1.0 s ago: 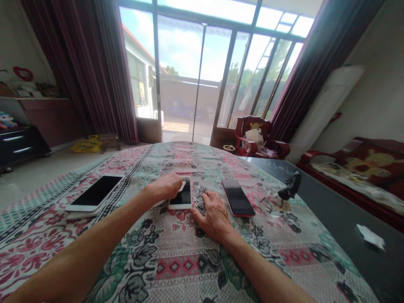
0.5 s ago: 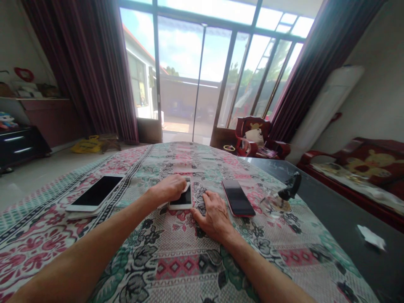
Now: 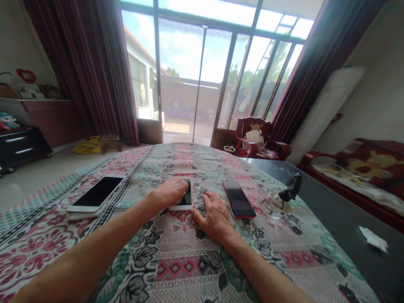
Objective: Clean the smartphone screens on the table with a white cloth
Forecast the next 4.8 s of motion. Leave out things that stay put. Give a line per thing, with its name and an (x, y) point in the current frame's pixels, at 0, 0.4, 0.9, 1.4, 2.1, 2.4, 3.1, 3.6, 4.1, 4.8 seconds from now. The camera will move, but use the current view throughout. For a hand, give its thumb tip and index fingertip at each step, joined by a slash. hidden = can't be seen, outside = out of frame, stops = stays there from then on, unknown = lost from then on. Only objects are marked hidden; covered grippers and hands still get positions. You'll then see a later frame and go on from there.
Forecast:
white cloth: (186, 187) (187, 186) (182, 180) (183, 180) (185, 183) (185, 182) (184, 180) (185, 179) (186, 183) (186, 189)
left hand: (182, 195)/(181, 199) (181, 189)/(180, 194) (179, 181)/(178, 186) (177, 184)/(180, 184) (179, 186)/(181, 188) (179, 185)/(180, 187) (180, 183)/(179, 187) (181, 184)/(183, 184) (182, 189)/(183, 191) (181, 193)/(181, 198)

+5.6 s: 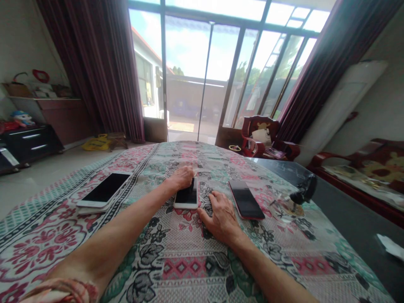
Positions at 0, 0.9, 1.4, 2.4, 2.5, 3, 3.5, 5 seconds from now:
white smartphone: (187, 194) (189, 198) (191, 196) (192, 195) (192, 192) (193, 191) (188, 197) (186, 207)
white cloth: (194, 173) (182, 185) (187, 204) (191, 210) (193, 210) (194, 209) (182, 177) (196, 190)
left hand: (190, 177)/(192, 179) (179, 190)/(179, 195) (178, 205)/(177, 213) (183, 208)/(180, 217) (186, 208)/(183, 217) (188, 206)/(183, 214) (184, 182)/(183, 185) (188, 195)/(189, 200)
right hand: (200, 208)/(207, 197) (194, 219)/(201, 199) (196, 218)/(200, 199) (198, 218)/(200, 200) (198, 219)/(200, 200) (198, 218)/(200, 200) (197, 217)/(200, 200) (205, 207)/(206, 191)

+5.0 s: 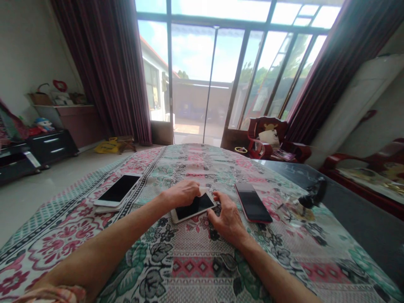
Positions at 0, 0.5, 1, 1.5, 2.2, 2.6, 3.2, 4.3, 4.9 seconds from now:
white smartphone: (193, 208) (202, 204) (198, 204) (194, 204) (191, 207) (193, 205) (205, 204) (195, 206) (195, 206)
white cloth: (202, 191) (196, 196) (187, 205) (180, 209) (170, 208) (177, 204) (207, 200) (184, 200) (185, 201)
left hand: (194, 196)/(196, 201) (195, 205)/(195, 206) (181, 218)/(191, 213) (171, 220)/(183, 214) (164, 213)/(174, 205) (175, 200)/(180, 201) (201, 196)/(206, 198) (177, 209)/(184, 205) (179, 208)/(184, 207)

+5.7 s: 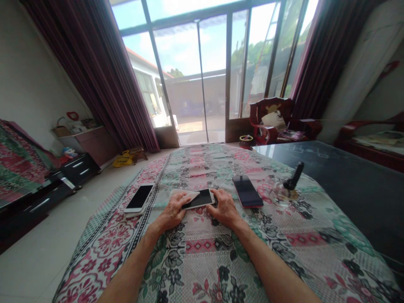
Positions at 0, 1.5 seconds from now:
left hand: (183, 209)/(193, 199) (183, 206)/(190, 191)

